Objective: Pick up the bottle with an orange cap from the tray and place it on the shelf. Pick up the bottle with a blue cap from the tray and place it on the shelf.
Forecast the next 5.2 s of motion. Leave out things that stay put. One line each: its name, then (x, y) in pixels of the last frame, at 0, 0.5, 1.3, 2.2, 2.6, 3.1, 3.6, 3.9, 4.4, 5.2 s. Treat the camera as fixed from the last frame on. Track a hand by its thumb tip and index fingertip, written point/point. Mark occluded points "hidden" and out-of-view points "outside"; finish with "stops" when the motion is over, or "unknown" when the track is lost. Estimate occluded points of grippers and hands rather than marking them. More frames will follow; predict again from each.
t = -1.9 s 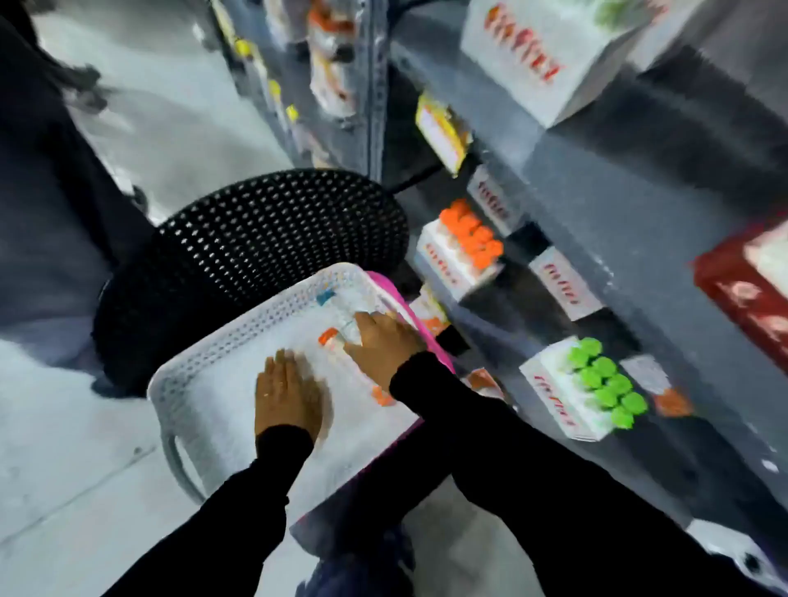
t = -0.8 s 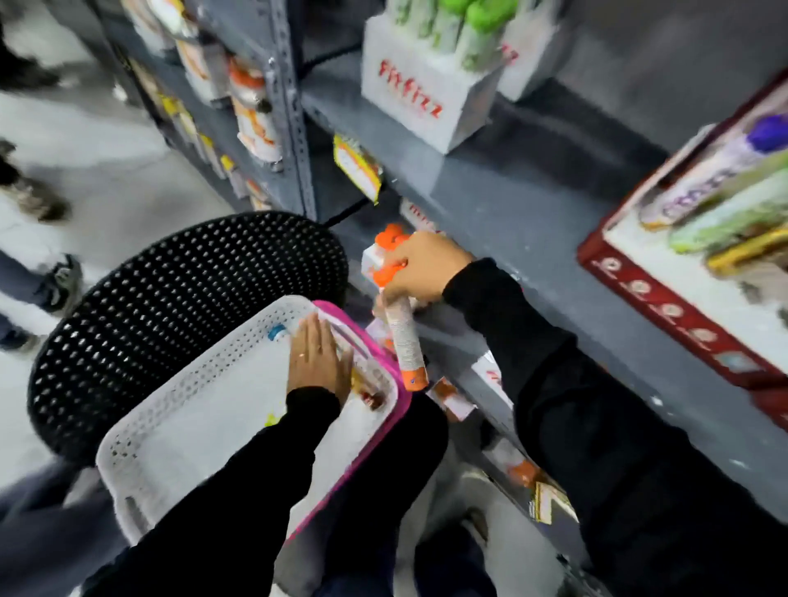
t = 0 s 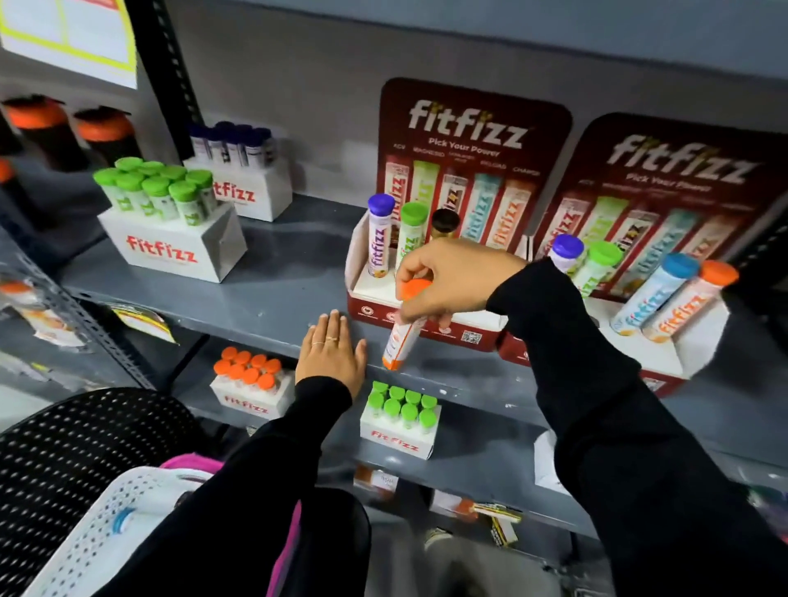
white tube with orange cap: (405, 327) (429, 336) (500, 257) (504, 263) hidden hidden hidden hidden (504, 265) (504, 265)
light blue tube with blue cap: (142, 523) (142, 523) (142, 523) (142, 523) (142, 523) (142, 523) (109, 530) (130, 561) (246, 422) (441, 354)
left hand: (359, 338)/(338, 311) (363, 338)/(341, 312) (362, 338)/(342, 312) (365, 338)/(344, 311) (364, 335)/(345, 309) (197, 552)/(169, 548) outside outside (258, 449)/(230, 422) (373, 349)/(355, 322)
right hand: (395, 312)/(400, 303) (427, 307)/(417, 291) (516, 217)/(511, 206) (510, 240)/(506, 216) (469, 236)/(466, 196) (209, 455)/(198, 454) (134, 526)/(130, 500) (112, 552)/(111, 525) (235, 395)/(241, 375) (431, 331)/(437, 319)

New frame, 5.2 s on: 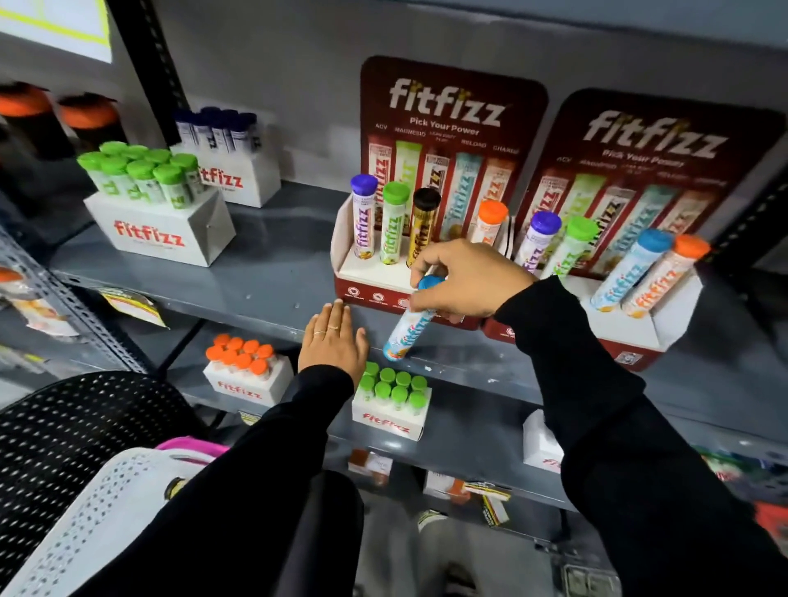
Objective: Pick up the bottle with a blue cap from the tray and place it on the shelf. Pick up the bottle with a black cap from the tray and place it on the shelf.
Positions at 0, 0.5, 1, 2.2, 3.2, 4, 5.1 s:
light blue tube with blue cap: (412, 320) (420, 319) (423, 317) (458, 233) (450, 236) stops
gold tube with black cap: (176, 489) (176, 489) (176, 489) (176, 489) (176, 489) (176, 489) (218, 514)
left hand: (358, 328)/(341, 303) (359, 327)/(341, 303) (359, 328)/(341, 303) (360, 327)/(343, 302) (361, 326)/(344, 300) (207, 486)/(181, 473) (175, 583)/(130, 581)
right hand: (407, 303)/(413, 291) (429, 292)/(413, 271) (418, 287)/(411, 259) (477, 198)/(463, 175) (464, 215)/(449, 183) (199, 404)/(189, 409) (169, 479)/(172, 483)

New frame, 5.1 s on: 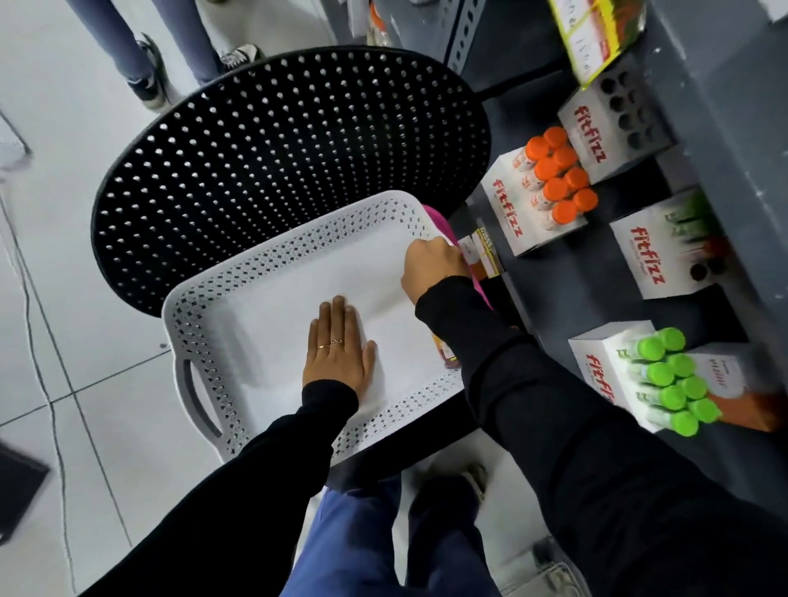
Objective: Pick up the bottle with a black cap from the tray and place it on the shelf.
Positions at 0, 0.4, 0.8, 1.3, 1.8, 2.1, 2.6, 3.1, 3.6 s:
gold tube with black cap: (440, 338) (616, 358) hidden hidden hidden hidden hidden hidden hidden
left hand: (367, 339)/(340, 303) (456, 307)/(433, 261) outside outside outside outside outside outside outside
right hand: (425, 263)/(422, 266) (566, 254)/(596, 239) outside unknown

